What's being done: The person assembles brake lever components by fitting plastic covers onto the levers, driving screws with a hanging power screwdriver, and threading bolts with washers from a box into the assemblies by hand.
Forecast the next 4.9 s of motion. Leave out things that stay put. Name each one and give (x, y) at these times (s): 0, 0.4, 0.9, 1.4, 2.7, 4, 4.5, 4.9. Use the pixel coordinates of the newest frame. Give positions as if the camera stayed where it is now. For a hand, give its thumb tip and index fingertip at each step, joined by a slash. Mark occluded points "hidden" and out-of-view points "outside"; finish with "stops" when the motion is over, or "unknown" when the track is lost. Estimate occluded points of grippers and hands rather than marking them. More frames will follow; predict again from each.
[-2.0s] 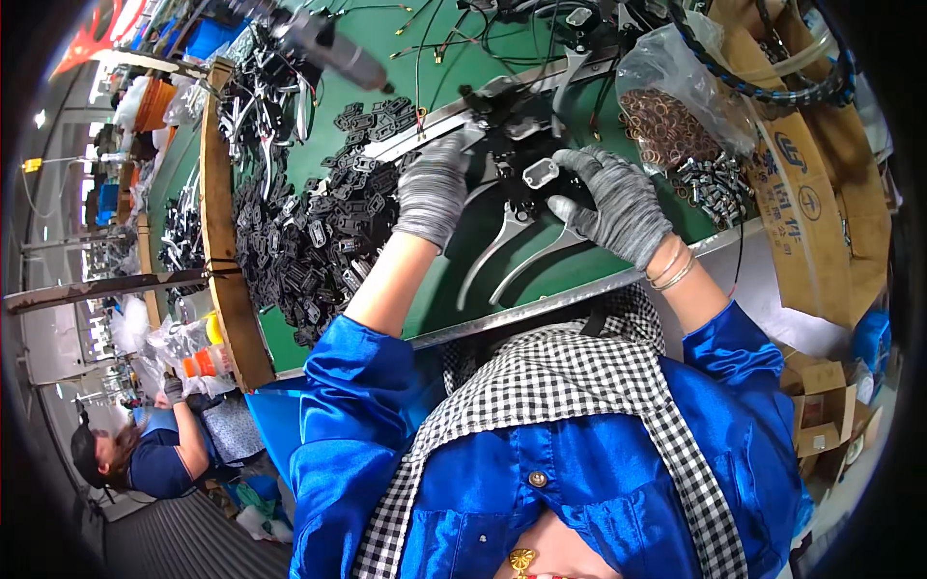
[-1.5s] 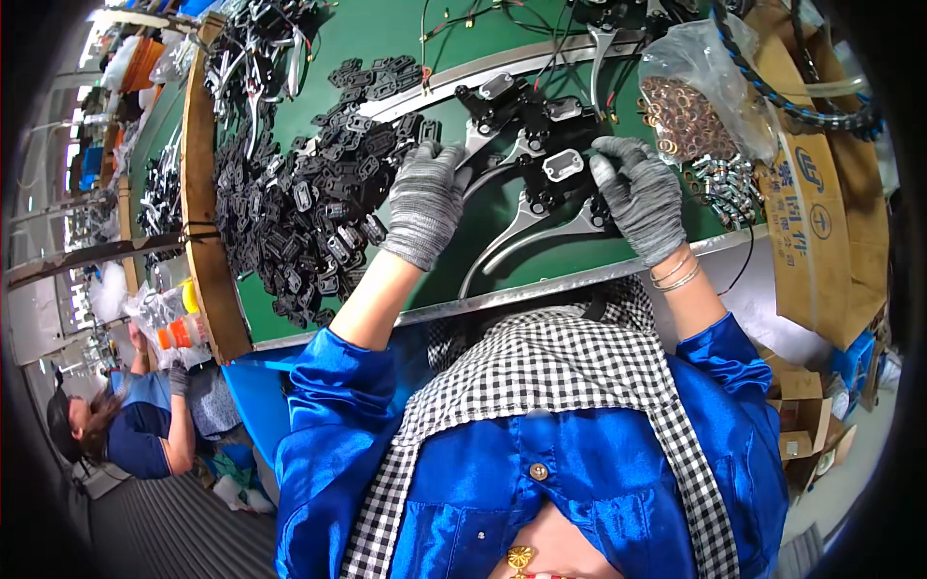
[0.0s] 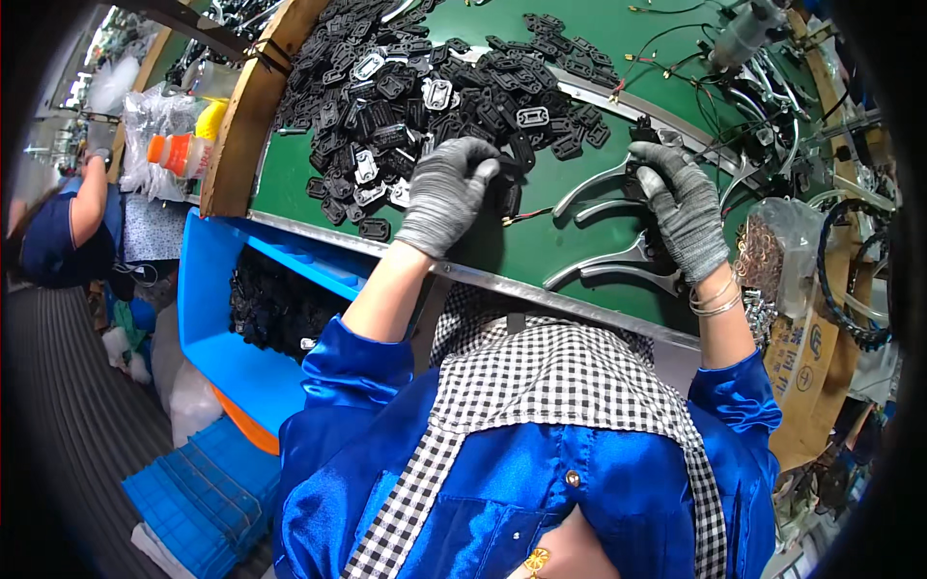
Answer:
brake lever assembly with silver handle: (632, 162) (632, 162) (632, 162) (632, 162) (632, 162) (632, 162) (632, 162) (640, 138)
black plastic reservoir cover: hidden hidden hidden (479, 144) (678, 196) (685, 194) (672, 167) (656, 131)
left hand: (493, 163)/(488, 150) (470, 150)/(460, 123) (477, 155)/(468, 129) (479, 146)/(477, 134) (659, 190)/(663, 184) (666, 199)/(665, 180) (656, 176)/(654, 155) (640, 151)/(638, 121)
right hand: (644, 172)/(635, 150) (632, 192)/(634, 174) (636, 206)/(635, 189) (653, 207)/(649, 185) (697, 189)/(693, 180) (694, 204)/(690, 188) (682, 171)/(677, 159) (659, 121)/(662, 122)

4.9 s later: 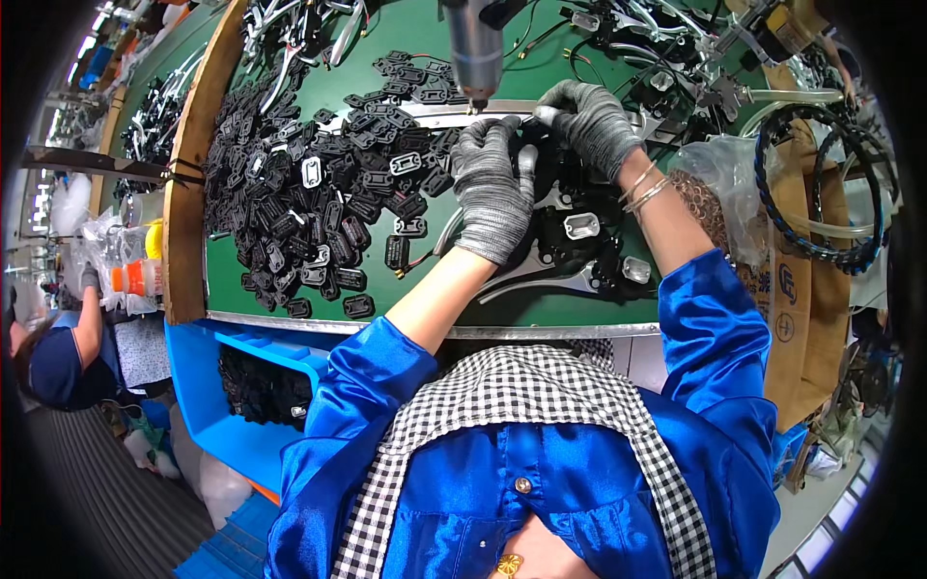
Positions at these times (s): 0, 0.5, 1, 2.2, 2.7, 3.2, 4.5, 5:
black plastic reservoir cover: hidden hidden hidden (547, 198) (570, 193) (605, 159) (594, 175) (594, 175)
left hand: (522, 152)/(511, 123) (530, 155)/(513, 126) (412, 247)/(390, 238) (538, 198)/(546, 175) (547, 198)/(554, 179) (547, 199)/(542, 168) (393, 230)/(385, 213) (389, 211)/(388, 179)
right hand: (537, 113)/(544, 111) (543, 126)/(545, 115) (433, 190)/(417, 177) (554, 218)/(564, 180) (591, 192)/(586, 179) (610, 179)/(615, 150) (439, 178)/(434, 160) (417, 221)/(419, 195)

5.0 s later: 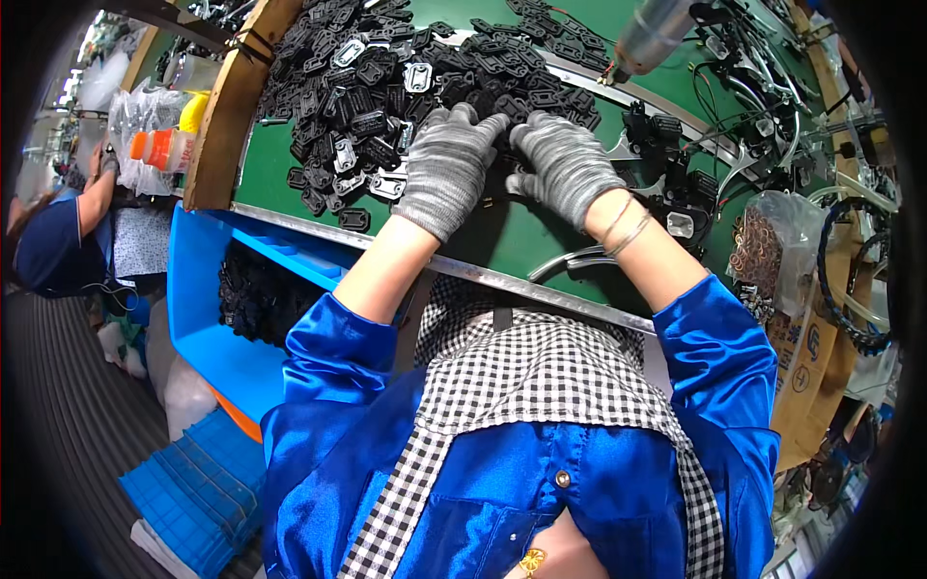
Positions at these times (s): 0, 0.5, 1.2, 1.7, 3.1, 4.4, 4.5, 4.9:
brake lever assembly with silver handle: (608, 249) (608, 249) (608, 249) (608, 249) (634, 237) stops
black plastic reservoir cover: hidden (486, 131) (667, 195) (694, 230) (674, 221) hidden hidden hidden
left hand: (487, 148)/(497, 116) (499, 146)/(485, 109) (668, 220)/(664, 177) (679, 225)/(679, 206) (633, 226)/(641, 207) (480, 140)/(455, 124) (477, 142)/(455, 122) (472, 142)/(451, 119)
right hand: (516, 168)/(525, 142) (569, 136)/(560, 127) (695, 206)/(693, 176) (711, 230)/(713, 218) (677, 236)/(681, 210) (584, 162)/(582, 139) (596, 169)/(593, 146) (617, 185)/(618, 164)

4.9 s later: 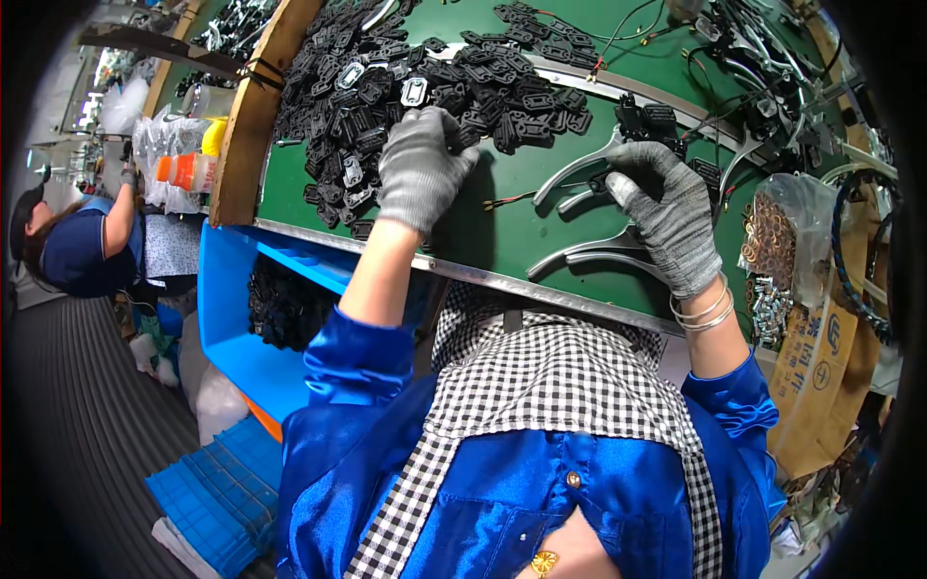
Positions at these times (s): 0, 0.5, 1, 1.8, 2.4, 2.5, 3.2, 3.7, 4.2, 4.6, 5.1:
brake lever assembly with silver handle: (656, 269) (656, 269) (656, 269) (677, 272) (693, 269) (696, 270) (702, 260) (699, 257) (701, 258) (698, 254) (699, 262)
black plastic reservoir cover: (452, 133) (640, 191) (687, 227) (694, 260) (709, 251) (712, 254) (715, 247) (709, 239) (714, 239) (709, 235) (722, 254)
hanging power screwdriver with screw feeder: hidden hidden hidden hidden hidden hidden (807, 239) (797, 238) (807, 227) (788, 219) (779, 225)
left hand: (472, 150)/(450, 129) (648, 219)/(651, 172) (685, 231)/(685, 221) (677, 282)/(695, 243) (707, 264)/(709, 232) (707, 272)/(712, 235) (718, 267)/(712, 231) (710, 259)/(707, 224) (716, 259)/(711, 225) (707, 259)/(707, 213) (713, 257)/(714, 219)
right hand: (613, 182)/(613, 159) (676, 185)/(662, 174) (707, 238)/(711, 228) (712, 263)/(719, 256) unknown

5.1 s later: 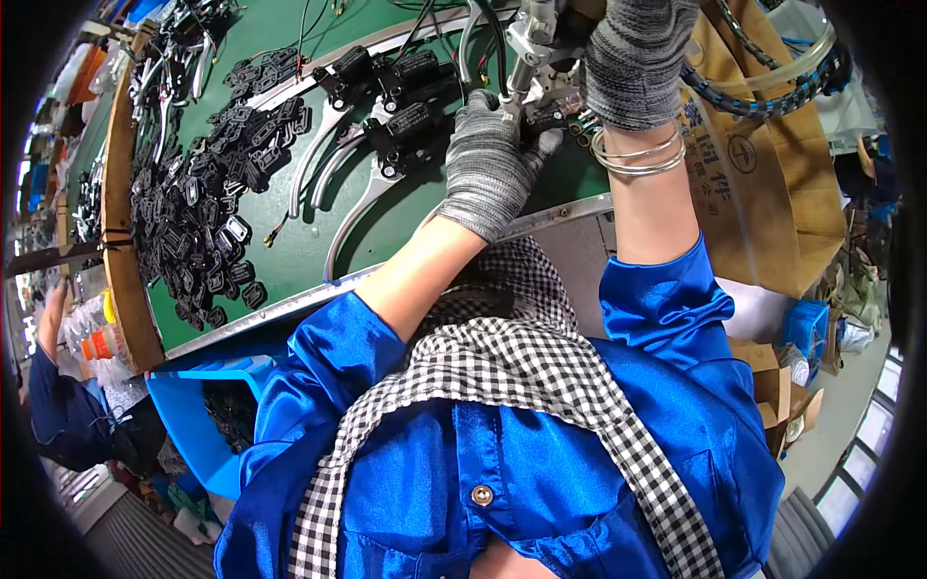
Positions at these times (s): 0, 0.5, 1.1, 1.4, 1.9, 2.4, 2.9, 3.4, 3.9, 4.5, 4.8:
brake lever assembly with silver handle: (387, 101) (387, 101) (387, 101) (387, 101) (387, 101) (387, 101) (387, 101) (404, 78) (415, 105) (398, 119) (397, 116)
brake lever assembly with silver handle: (387, 166) (387, 166) (411, 152) (409, 153) (431, 159) (447, 151) (436, 156) (420, 155) stops
brake lever assembly with silver handle: (510, 148) (497, 162) stops
black plastic reservoir cover: (416, 67) (416, 67) (416, 67) (416, 67) (416, 67) (416, 67) (416, 67) (424, 48) (439, 77) (416, 91) (416, 89)
black plastic reservoir cover: (408, 120) (423, 116) (439, 111) (433, 115) (459, 120) (479, 111) (465, 121) (459, 112) stops
black plastic reservoir cover: (552, 125) (571, 133) (571, 133) (571, 133) (571, 133) hidden hidden hidden hidden hidden hidden
hanging power screwdriver with screw feeder: (556, 35) outside (472, 1) (474, 3) (477, 7) (480, 10) (485, 24) outside outside outside outside
left hand: (547, 135)/(522, 98) (531, 162)/(496, 99) (460, 137)/(432, 107) (460, 133)/(429, 104) (486, 131)/(459, 102) (494, 133)/(466, 98) (493, 133)/(468, 102) (441, 65)/(402, 45) (460, 96)/(430, 76) (444, 105)/(414, 89) (451, 101)/(416, 82)

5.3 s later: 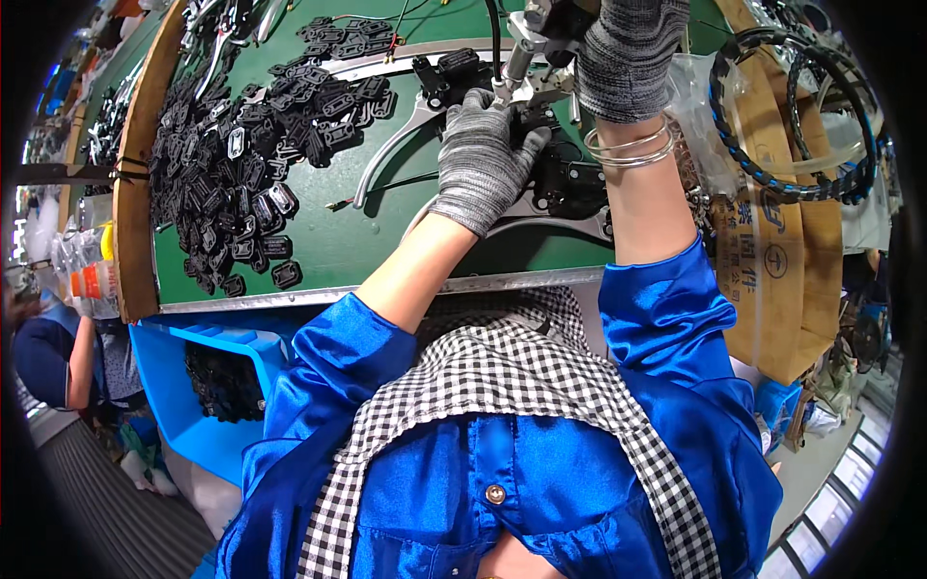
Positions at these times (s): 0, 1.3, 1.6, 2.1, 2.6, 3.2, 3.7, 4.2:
brake lever assembly with silver handle: (432, 100) (464, 102) (459, 101) (473, 100) (466, 99) (461, 102) (465, 100) (444, 101)
brake lever assembly with silver handle: (501, 136) (518, 151) stops
black plastic reservoir cover: (458, 61) (487, 81) (485, 75) (503, 76) (497, 75) (494, 77) (491, 78) (473, 68)
black plastic reservoir cover: (533, 119) (552, 115) stops
hanging power screwdriver with screw feeder: (550, 29) outside outside outside outside outside outside hidden
left hand: (538, 132)/(513, 111) (498, 96)/(474, 74) (495, 96)/(471, 73) (520, 96)/(490, 72) (517, 91)/(484, 71) (519, 92)/(485, 72) (503, 94)/(472, 72) (433, 140)/(416, 135)
right hand: (578, 14)/outside outside outside outside outside outside unknown

